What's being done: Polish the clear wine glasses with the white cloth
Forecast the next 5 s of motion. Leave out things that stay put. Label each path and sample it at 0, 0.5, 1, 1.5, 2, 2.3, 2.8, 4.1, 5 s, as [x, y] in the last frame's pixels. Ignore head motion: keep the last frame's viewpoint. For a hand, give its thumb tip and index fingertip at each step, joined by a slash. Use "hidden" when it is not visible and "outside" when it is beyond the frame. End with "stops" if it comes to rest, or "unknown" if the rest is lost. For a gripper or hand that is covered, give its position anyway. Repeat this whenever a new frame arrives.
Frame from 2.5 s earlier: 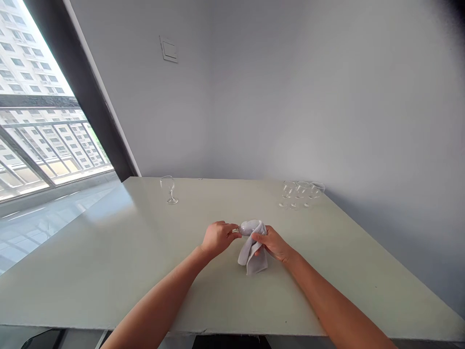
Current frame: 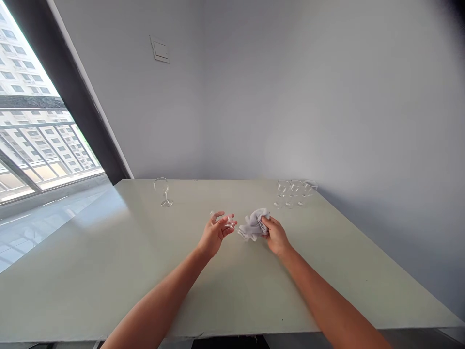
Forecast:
white cloth: [254, 225] [241, 239] [235, 266] [233, 272] [233, 272] [233, 272] [233, 272] [239, 242] [262, 231]
clear wine glass: [224, 222] [223, 220] [210, 213] [247, 236] [267, 201] [268, 195] stops
clear wine glass: [163, 192] [163, 192] [163, 192] [163, 192] [163, 192] [163, 192] [163, 192] [167, 192] [208, 213]
left hand: [227, 218]/[227, 216] [222, 216]/[227, 219] [222, 218]/[208, 207] [249, 243]/[243, 222] [239, 240]/[237, 225] [238, 239]/[237, 225] [238, 239]/[237, 225] [175, 194]/[162, 190] [209, 221]/[208, 217]
right hand: [258, 219]/[256, 222] [245, 234]/[242, 230] [237, 237]/[233, 246] [240, 235]/[238, 234] [261, 207]/[260, 209] [264, 200]/[263, 201] [266, 208]/[268, 202] [236, 244]/[233, 239] [271, 216]/[276, 226]

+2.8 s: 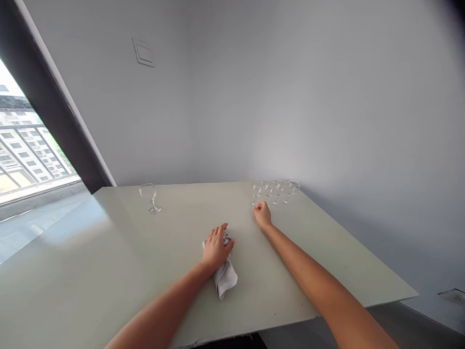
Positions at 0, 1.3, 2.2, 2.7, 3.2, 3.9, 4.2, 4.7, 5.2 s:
white cloth: [224, 271] [231, 243] [252, 230] [221, 252] [226, 255] [228, 257] [241, 255] [232, 222] [231, 243]
clear wine glass: [150, 199] [155, 198] [199, 217] [215, 230] [222, 239] [224, 242] [229, 249] [224, 235] [227, 232]
left hand: [230, 241]/[229, 227] [163, 200]/[149, 197] [200, 225]/[199, 221] [209, 237]/[209, 235] [217, 243]/[218, 237] [221, 247]/[218, 250] [223, 248]/[229, 262] [219, 242]/[215, 255] [219, 242]/[220, 232]
right hand: [256, 208]/[257, 203] [229, 246]/[225, 241] [260, 216]/[265, 225] [235, 232]/[227, 229] [233, 240]/[229, 250] [236, 249]/[233, 256] [248, 253]/[244, 256] [234, 249]/[224, 242] [245, 220]/[229, 225]

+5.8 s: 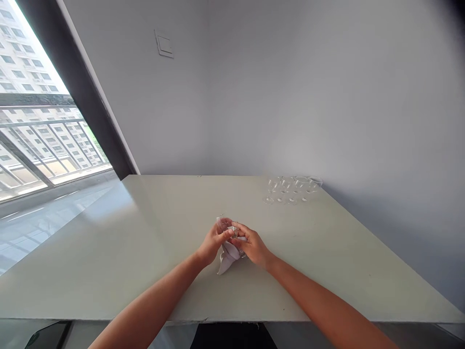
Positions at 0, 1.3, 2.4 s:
white cloth: [230, 252] [246, 249] [247, 251]
clear wine glass: [227, 231] [243, 218] [259, 192]
left hand: [232, 229]/[232, 221] [240, 241]/[229, 213] [236, 240]/[239, 237]
right hand: [234, 239]/[230, 223] [239, 225]/[237, 225] [250, 231]/[255, 236]

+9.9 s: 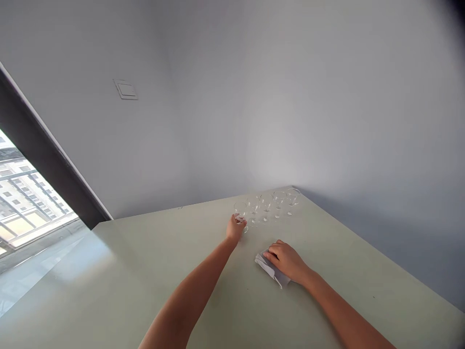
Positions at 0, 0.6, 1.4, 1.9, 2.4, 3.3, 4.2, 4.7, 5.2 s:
clear wine glass: [254, 210] [254, 210] [254, 211] [211, 233] [154, 263] [116, 261] stops
clear wine glass: [240, 217] [205, 230] [134, 239] stops
clear wine glass: [266, 207] [266, 207] [266, 207] [266, 207] [266, 207] [239, 226] [138, 287] [109, 281] [106, 282]
clear wine glass: [278, 205] [278, 205] [278, 205] [278, 205] [278, 205] [278, 205] [278, 205] [280, 206] [236, 224]
left hand: [245, 221]/[240, 216] [212, 230]/[211, 228] [140, 246]/[126, 243] [193, 254]/[190, 243] [166, 258]/[166, 261] [127, 269]/[122, 263] [151, 284]/[151, 280] [122, 283]/[122, 279] [110, 296]/[102, 288]
right hand: [265, 251]/[277, 264] [267, 251]/[278, 263] [255, 224]/[257, 218] [212, 241]/[210, 241] [251, 229]/[251, 225] [238, 231]/[237, 229] [268, 226]/[270, 217] [273, 217]/[281, 206] [235, 233]/[234, 231]

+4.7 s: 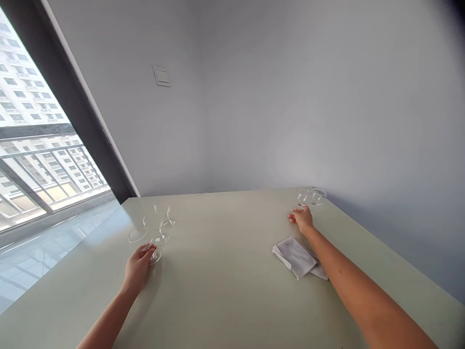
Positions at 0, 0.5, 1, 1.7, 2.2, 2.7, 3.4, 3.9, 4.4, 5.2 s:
white cloth: [298, 258] [298, 258] [298, 258] [298, 258] [298, 258] [298, 258] [289, 261] [286, 255] [284, 228] [256, 267]
clear wine glass: [302, 203] [258, 214] [204, 251] [140, 265] stops
clear wine glass: [317, 199] [317, 199] [317, 199] [317, 199] [298, 202] [207, 269] [134, 289] stops
left hand: [156, 248]/[154, 246] [148, 256]/[141, 249] [211, 262]/[211, 256] [148, 270]/[145, 263] [104, 291]/[92, 284] [215, 279]/[213, 265] [143, 289]/[143, 281] [120, 317]/[120, 305] [122, 314]/[122, 304] [193, 280]/[194, 270]
right hand: [293, 213]/[301, 204] [255, 222]/[253, 220] [212, 267]/[207, 265] [316, 224]/[322, 215] [293, 210]/[292, 209] [213, 276]/[210, 284] [292, 256]/[287, 247] [287, 256]/[286, 261] [289, 209]/[288, 213] [253, 275]/[250, 251]

